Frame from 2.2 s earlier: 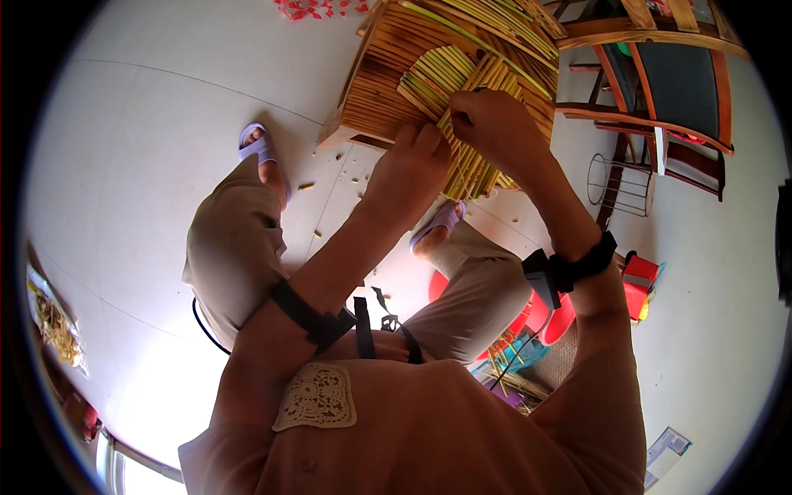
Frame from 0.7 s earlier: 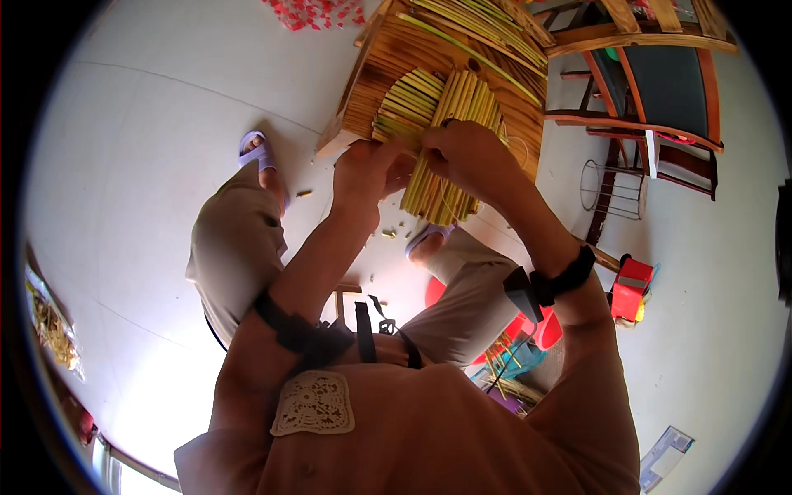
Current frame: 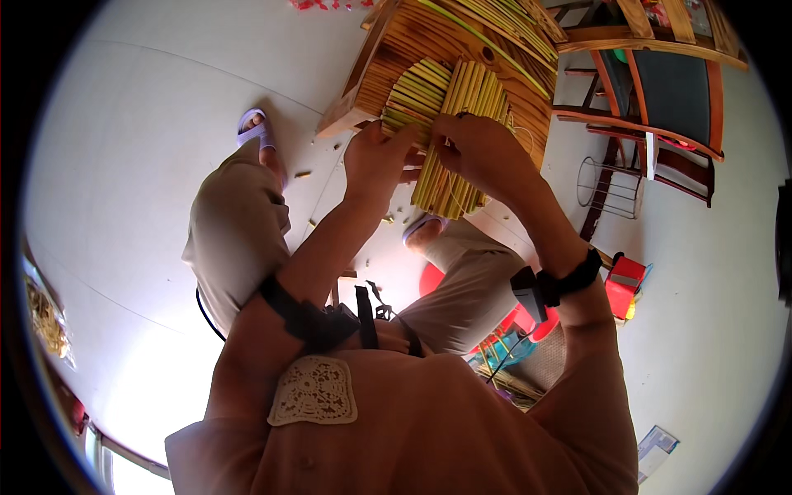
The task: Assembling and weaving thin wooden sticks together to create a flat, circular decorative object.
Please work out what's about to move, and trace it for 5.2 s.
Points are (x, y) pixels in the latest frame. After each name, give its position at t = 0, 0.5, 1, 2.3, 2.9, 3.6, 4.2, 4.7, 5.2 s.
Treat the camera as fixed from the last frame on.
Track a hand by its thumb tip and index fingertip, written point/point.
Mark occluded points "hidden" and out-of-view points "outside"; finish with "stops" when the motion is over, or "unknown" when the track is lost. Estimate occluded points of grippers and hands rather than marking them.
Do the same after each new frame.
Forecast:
white thread with needle: (476, 198) hidden hidden hidden (511, 139) (465, 166) (462, 162) (468, 163) (481, 164)
small dark thread snips: hidden hidden hidden hidden (461, 118) (477, 180) (486, 219) (489, 239) (508, 249)
left hand: (418, 128)/(415, 131) (415, 132)/(416, 137) (415, 134)/(416, 139) (423, 137)/(422, 140) (421, 133)/(420, 138) (423, 133)/(415, 133) (409, 129)/(402, 131) stops
right hand: (443, 152)/(450, 146) (444, 153)/(452, 146) (442, 154)/(449, 146) (433, 146)/(439, 134) (430, 137)/(431, 100) (519, 145)/(519, 137) (470, 215)/(475, 202) (501, 202)/(491, 208) (522, 217)/(517, 220)

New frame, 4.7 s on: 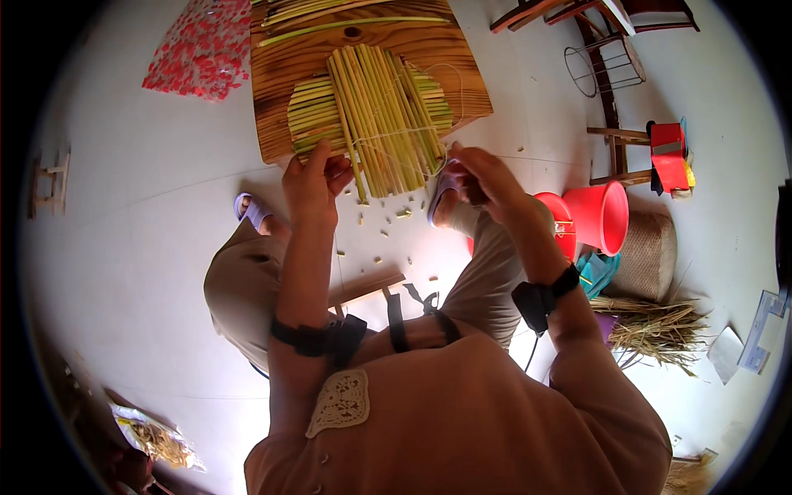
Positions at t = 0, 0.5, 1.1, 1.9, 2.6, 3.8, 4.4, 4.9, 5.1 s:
white thread with needle: (406, 132) (407, 129) (431, 144) (405, 140) (402, 195) (394, 207) (388, 130) (342, 105) (336, 103)
small dark thread snips: (471, 188) (487, 189) (474, 225) (456, 143) (475, 222) (425, 248) (460, 140) (410, 235) (400, 253)
right hand: (458, 147)/(458, 157) (481, 150)/(479, 156) (461, 188)/(454, 188) (439, 142)/(444, 139) (448, 239)/(446, 233) (405, 257)/(407, 254) (422, 169)/(415, 159) (443, 110)/(440, 112) (388, 215)/(387, 227)

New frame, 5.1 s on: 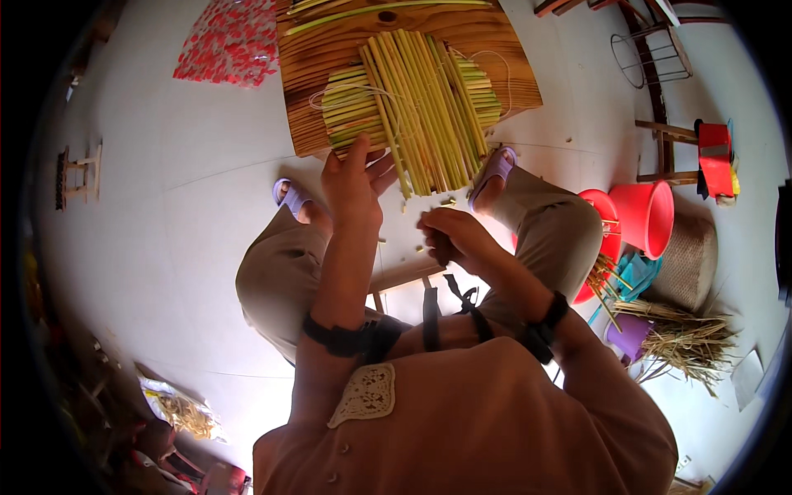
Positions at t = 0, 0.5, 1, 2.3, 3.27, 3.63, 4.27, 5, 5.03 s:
small dark thread snips: (441, 250) (394, 212) (389, 200) hidden (412, 194) (416, 192) (434, 199) (432, 194) (430, 193)
left hand: (363, 136)/(362, 134) (360, 141)/(359, 139) (361, 139)/(363, 142) (356, 131)/(363, 126) (371, 136)/(376, 137) stops
right hand: (430, 210)/(428, 222) (412, 150)/(388, 167) (405, 138)/(380, 156) (436, 136)/(408, 136) (430, 138)/(406, 141) (418, 145)/(406, 137) (428, 149)/(416, 154) (448, 141)/(438, 152) (444, 139)/(432, 150)

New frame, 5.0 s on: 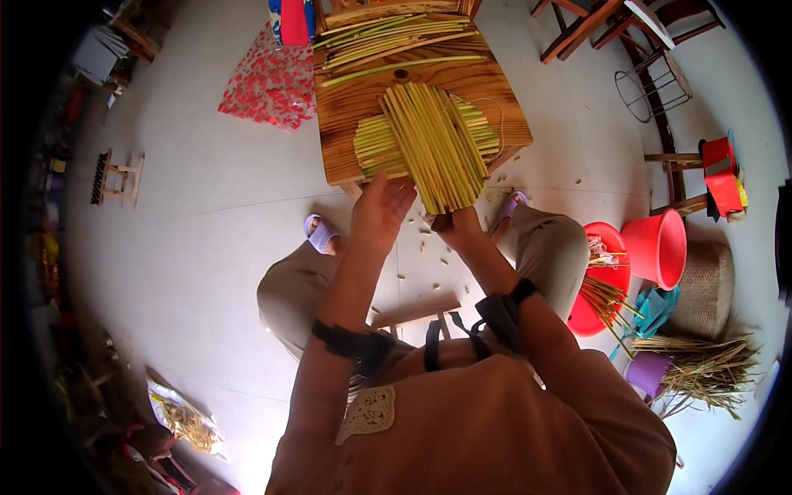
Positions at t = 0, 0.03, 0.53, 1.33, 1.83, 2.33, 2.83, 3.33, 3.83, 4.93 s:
round mat of stitched stalks: (427, 144) (427, 142) (431, 143) (429, 144) (440, 141) (426, 96) (436, 115) (453, 113) (442, 109) (441, 125)
white thread with needle: hidden hidden hidden hidden hidden (410, 111) (434, 114) (464, 126) (486, 132) (468, 144)
small dark thread snips: (441, 223) (438, 221) (438, 224) (431, 228) (447, 214) (415, 89) (480, 86) (527, 88) (543, 133) (477, 109)
left hand: (381, 172)/(394, 170) (381, 171)/(395, 169) (386, 198)/(381, 164) (397, 167)/(412, 135) (402, 163)/(417, 131) (435, 123)/(442, 118) (427, 135)/(441, 130) (435, 150)/(439, 148) (418, 151)/(424, 140) (430, 155)/(435, 152)
right hand: (454, 176)/(445, 186) (450, 175)/(440, 185) (437, 177)/(431, 195) (426, 187)/(429, 206) (453, 172)/(444, 177) (397, 95)/(417, 108) (444, 98)/(455, 105) (500, 85)/(518, 87) (506, 90)/(507, 109) (461, 121)/(466, 93)

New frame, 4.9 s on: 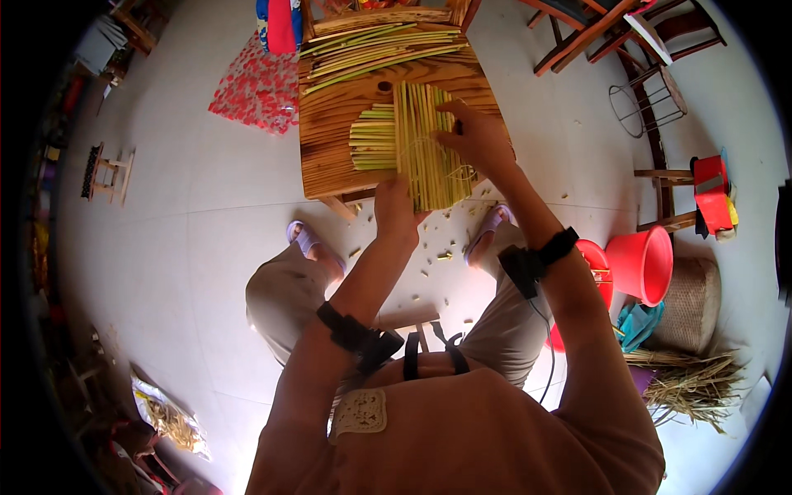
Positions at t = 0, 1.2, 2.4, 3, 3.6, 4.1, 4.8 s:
white thread with needle: (445, 161) (447, 164) (464, 250) hidden hidden (453, 178) hidden
small dark thread snips: (457, 126) (488, 132) hidden (632, 263) (683, 193) (495, 215) (433, 227)
left hand: (406, 171)/(412, 167) (403, 171)/(402, 126) (404, 168)/(400, 122) (402, 180)/(400, 124) (407, 187)/(400, 129) (403, 169)/(407, 121) (314, 61)/(315, 60)
right hand: (439, 138)/(447, 109) (470, 140)/(476, 116) (475, 320)/(471, 330) (719, 190)/(683, 147) unknown

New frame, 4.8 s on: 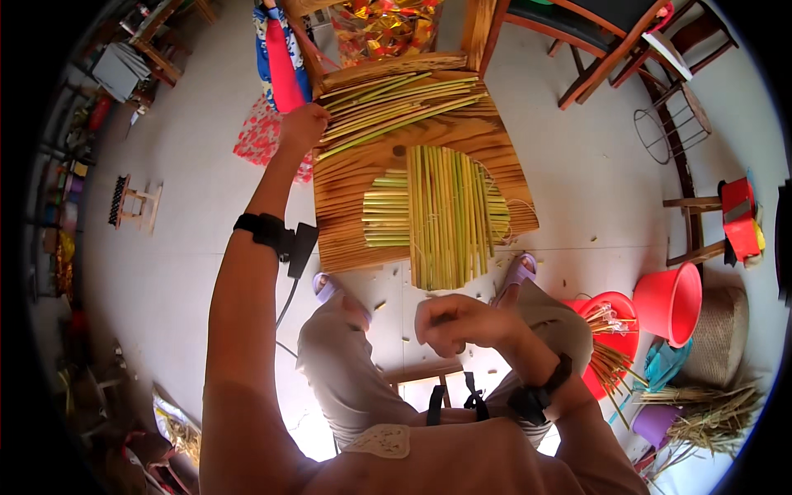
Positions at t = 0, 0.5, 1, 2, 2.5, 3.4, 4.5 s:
small dark thread snips: (442, 319) (437, 328) (429, 331) (431, 335) (434, 334) (415, 329) (410, 344)
thin yellow stalk: hidden (382, 108) (356, 78) (383, 92) (390, 88) (360, 142) (360, 142)
green stalk: (377, 92) (377, 92) (377, 92) (379, 89) (372, 84) (381, 156) (401, 217)
left hand: (324, 121)/(326, 119) (347, 137)/(346, 133) (331, 114)/(331, 110) (331, 97)/(332, 91) (343, 114)/(342, 108) (370, 160)/(359, 160) (402, 239)/(395, 241)
right hand: (427, 339)/(423, 342) (421, 347)/(416, 347) (412, 349)/(408, 350) (412, 354)/(409, 356) (414, 353)/(410, 352) (399, 345)/(395, 347) (393, 362)/(391, 363)

